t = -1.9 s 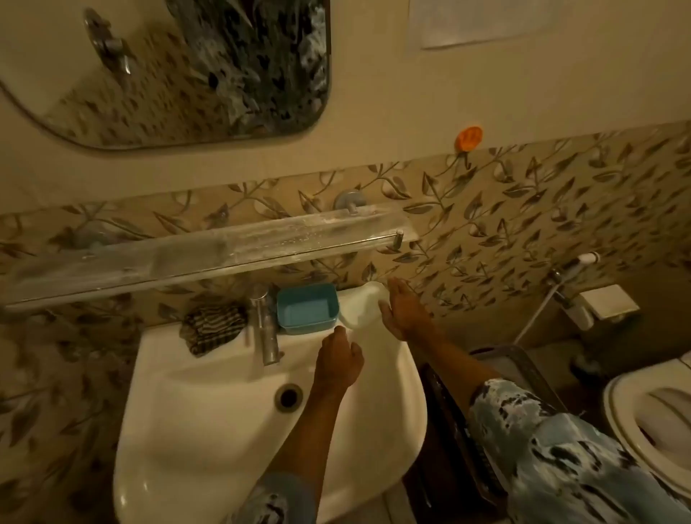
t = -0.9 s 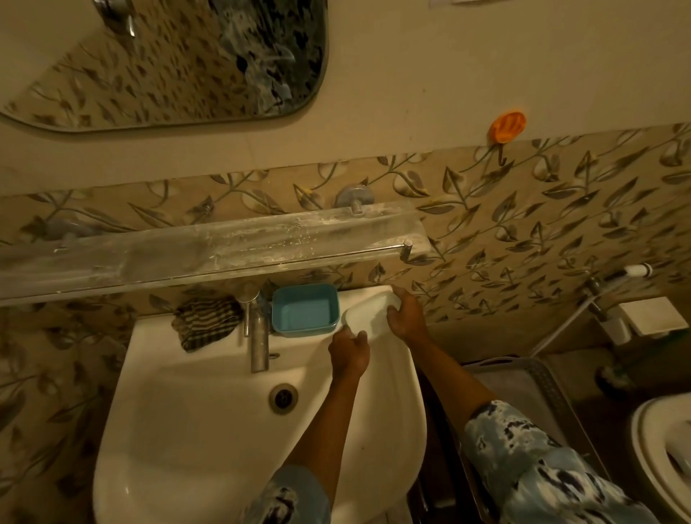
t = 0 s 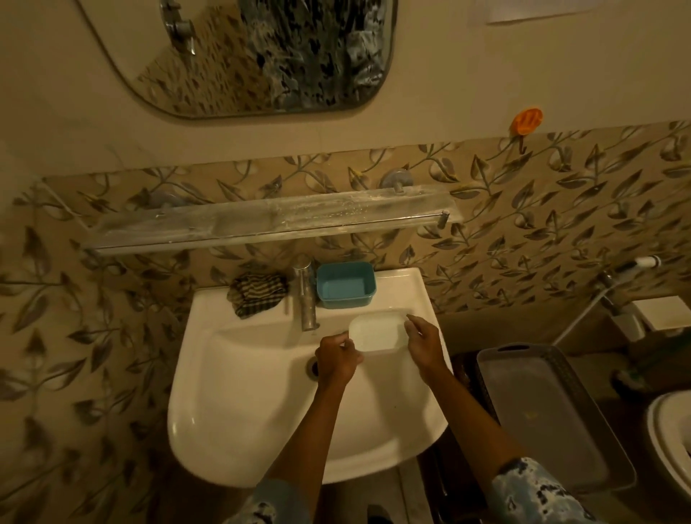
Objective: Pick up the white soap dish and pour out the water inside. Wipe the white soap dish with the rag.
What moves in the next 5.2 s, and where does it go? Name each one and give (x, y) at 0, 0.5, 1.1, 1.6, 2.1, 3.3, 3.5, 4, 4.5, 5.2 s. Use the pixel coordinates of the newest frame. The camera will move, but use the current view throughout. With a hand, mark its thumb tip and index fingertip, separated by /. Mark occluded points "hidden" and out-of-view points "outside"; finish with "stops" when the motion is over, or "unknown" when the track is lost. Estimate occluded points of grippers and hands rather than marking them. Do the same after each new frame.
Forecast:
white soap dish: (379, 333) (347, 358) (362, 357) (369, 346) (353, 326) (365, 340) (365, 346) (367, 355) (368, 345) (364, 349)
checkered rag: (257, 293) (257, 293) (257, 293) (257, 293) (257, 293) (257, 293) (257, 293) (266, 288) (252, 314) (330, 332)
left hand: (356, 351)/(358, 345) (317, 372)/(324, 369) (305, 384)/(308, 381) (303, 393)/(308, 389) (303, 386)/(314, 384) (286, 376)/(295, 373) (278, 361)/(282, 355) (270, 310)/(266, 279) (253, 307)/(239, 309) (328, 318)/(322, 304)
right hand: (407, 322)/(406, 317) (370, 347)/(360, 342) (384, 347)/(375, 338) (390, 337)/(382, 324) (369, 324)/(359, 311) (373, 336)/(369, 326) (373, 339)/(368, 331) (393, 343)/(379, 346) (388, 342)/(372, 335) (377, 338)/(356, 322)

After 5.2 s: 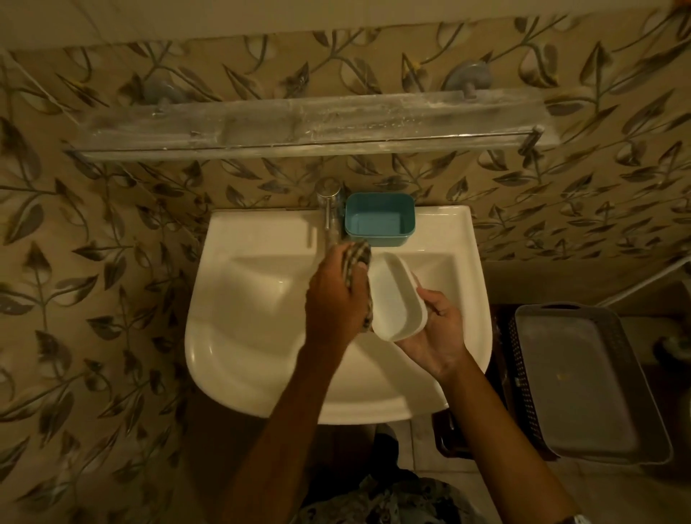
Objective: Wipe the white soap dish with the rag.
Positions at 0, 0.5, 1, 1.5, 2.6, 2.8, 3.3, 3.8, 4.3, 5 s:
white soap dish: (395, 298) (423, 310) (420, 308) (436, 289) (441, 313) (441, 307) (431, 305) (430, 288) (434, 284) (411, 314)
checkered rag: (357, 276) (419, 325) (399, 280) (436, 337) (427, 325) (430, 333) (417, 316) (417, 334) (379, 293) (380, 264)
left hand: (357, 260)/(351, 242) (419, 331)/(430, 324) (394, 309)/(408, 273) (434, 325)/(435, 323) (433, 316)/(433, 306) (438, 328)/(446, 317) (410, 318)/(408, 284) (429, 297)/(439, 295) (356, 266)/(367, 256) (376, 272)/(381, 239)
right hand: (413, 288)/(390, 266) (429, 284)/(394, 287) (430, 284)/(417, 264) (451, 273)/(443, 242) (449, 292)/(438, 264) (449, 284)/(435, 260) (438, 284)/(426, 256) (435, 270)/(424, 245) (439, 263)/(418, 253) (405, 285)/(410, 263)

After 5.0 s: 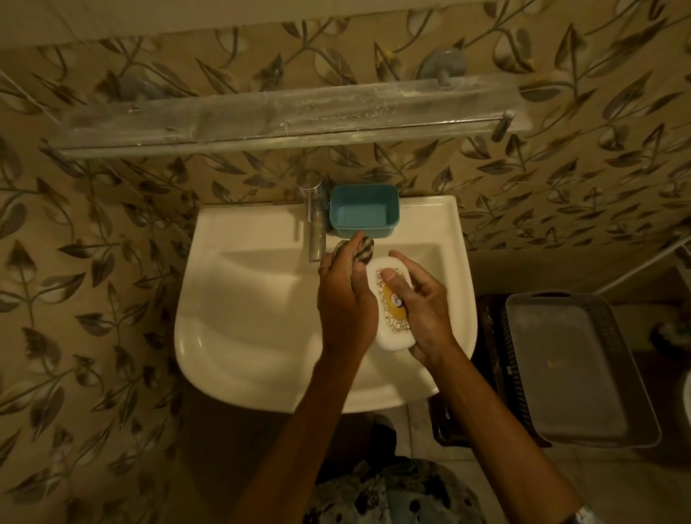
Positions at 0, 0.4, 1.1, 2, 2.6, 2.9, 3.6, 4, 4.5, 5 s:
white soap dish: (391, 304) (393, 272) (388, 292) (379, 306) (384, 300) (377, 294) (371, 276) (374, 316) (374, 339) (378, 372)
checkered rag: (356, 255) (368, 283) (356, 305) (331, 310) (346, 319) (352, 330) (365, 332) (337, 318) (323, 337) (325, 374)
left hand: (352, 262)/(358, 230) (376, 295)/(376, 256) (367, 283)/(344, 260) (340, 253)/(356, 247) (348, 278)/(357, 256) (345, 293)/(334, 266) (347, 295)/(336, 267) (332, 261)/(341, 240) (342, 282)/(361, 272) (346, 319)/(369, 312)
right hand: (383, 276)/(389, 253) (393, 248)/(398, 233) (387, 269)/(388, 265) (378, 267)/(374, 270) (379, 260)/(379, 262) (374, 261)/(375, 263) (368, 256)/(376, 237) (363, 283)/(357, 255) (354, 309)/(343, 290) (351, 341)/(352, 314)

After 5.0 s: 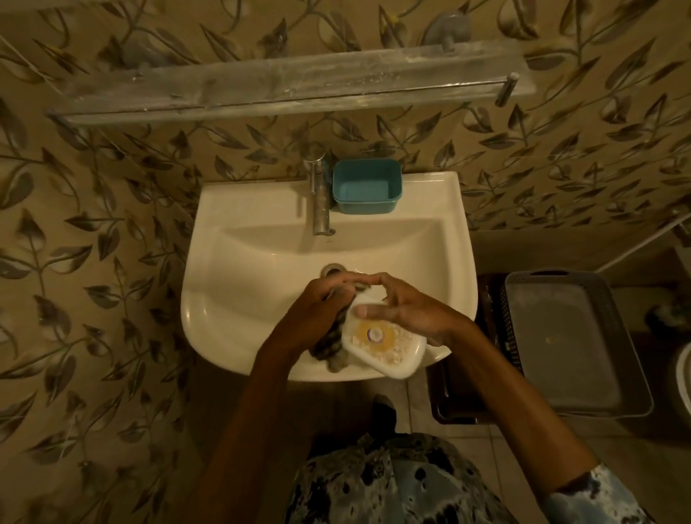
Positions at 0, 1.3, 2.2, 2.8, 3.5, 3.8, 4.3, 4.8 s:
white soap dish: (382, 336) (394, 315) (380, 280) (372, 259) (363, 278) (369, 286) (359, 277) (290, 222)
checkered rag: (331, 336) (379, 276) (374, 279) (366, 263) (272, 232) (274, 182) (261, 184) (261, 184)
left hand: (351, 283)/(374, 277) (382, 306)/(396, 271) (382, 304)/(373, 287) (376, 297)/(391, 257) (267, 211)/(258, 195) (265, 169)/(259, 175) (275, 199)/(282, 195) (271, 206)/(270, 166)
right hand: (356, 305)/(356, 282) (382, 260)/(354, 267) (380, 264)/(355, 266) (387, 237)/(355, 249) (377, 247)/(354, 246) (381, 254)/(361, 252) (369, 248)/(349, 249) (259, 201)/(279, 174)

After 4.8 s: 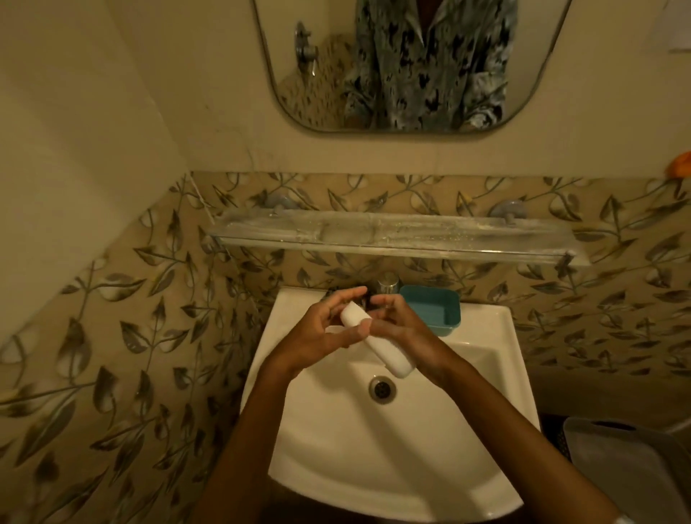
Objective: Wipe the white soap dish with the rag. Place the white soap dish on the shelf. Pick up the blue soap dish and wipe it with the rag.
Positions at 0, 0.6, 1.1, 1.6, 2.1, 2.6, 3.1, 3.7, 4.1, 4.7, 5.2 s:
white soap dish: (378, 340) (346, 224) (344, 214) (342, 223) stops
checkered rag: (337, 294) (337, 294) (337, 294) (337, 294) (337, 294) (353, 303) (352, 313) (379, 340) (447, 363) (428, 333) (444, 367)
blue soap dish: (432, 309) (432, 309) (432, 309) (432, 309) (432, 309) (432, 309) (430, 319) (421, 380) (449, 409) (431, 400) (450, 408)
left hand: (370, 326)/(369, 293) (328, 242)/(312, 204) (331, 233)/(315, 184) (328, 240)/(319, 196) (295, 264)/(302, 257) (351, 326)/(351, 291) (346, 330)/(345, 305) (383, 336)/(368, 327) (442, 387)/(433, 347) (422, 338)/(412, 322) (436, 380)/(422, 347)
right hand: (361, 321)/(371, 298) (366, 242)/(380, 209) (358, 233)/(373, 205) (359, 242)/(375, 223) (420, 316)/(429, 307) (430, 334)/(434, 310) (443, 345)/(433, 329) (432, 378)/(422, 370) (444, 379)/(430, 378) (445, 386)/(427, 371) (447, 402)/(427, 387)

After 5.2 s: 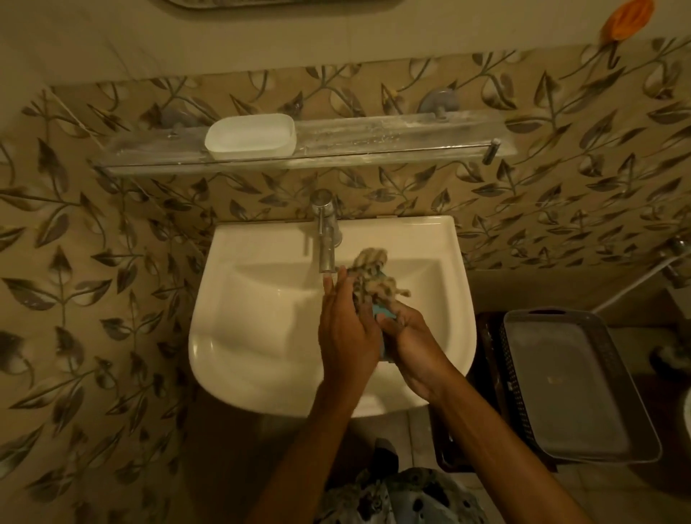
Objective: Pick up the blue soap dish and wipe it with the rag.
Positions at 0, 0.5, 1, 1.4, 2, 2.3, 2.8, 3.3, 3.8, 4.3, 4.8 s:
checkered rag: (373, 280) (296, 269) (402, 281) (400, 289) (423, 283) (387, 267) (326, 267) (334, 285) (346, 273) (357, 280) (375, 279)
blue soap dish: (384, 318) (387, 311) (392, 308) (395, 309) (398, 295) (406, 301) (418, 298) (385, 315) (394, 308) (391, 310) (380, 312)
left hand: (365, 293)/(351, 264) (282, 258)/(291, 251) (397, 306)/(388, 263) (395, 309)/(387, 266) (410, 297)/(400, 252) (376, 281)/(360, 250) (311, 258)/(326, 249) (330, 293)/(331, 279) (331, 277)/(328, 258) (347, 273)/(350, 261) (359, 274)/(367, 245)
right hand: (377, 312)/(358, 301) (427, 289)/(410, 307) (428, 271)/(400, 286) (426, 281)/(412, 300) (423, 279)/(411, 287) (431, 270)/(417, 292) (489, 259)/(426, 261) (418, 278)/(410, 295) (427, 277)/(414, 288) (429, 273)/(400, 280) (399, 269)/(389, 287)

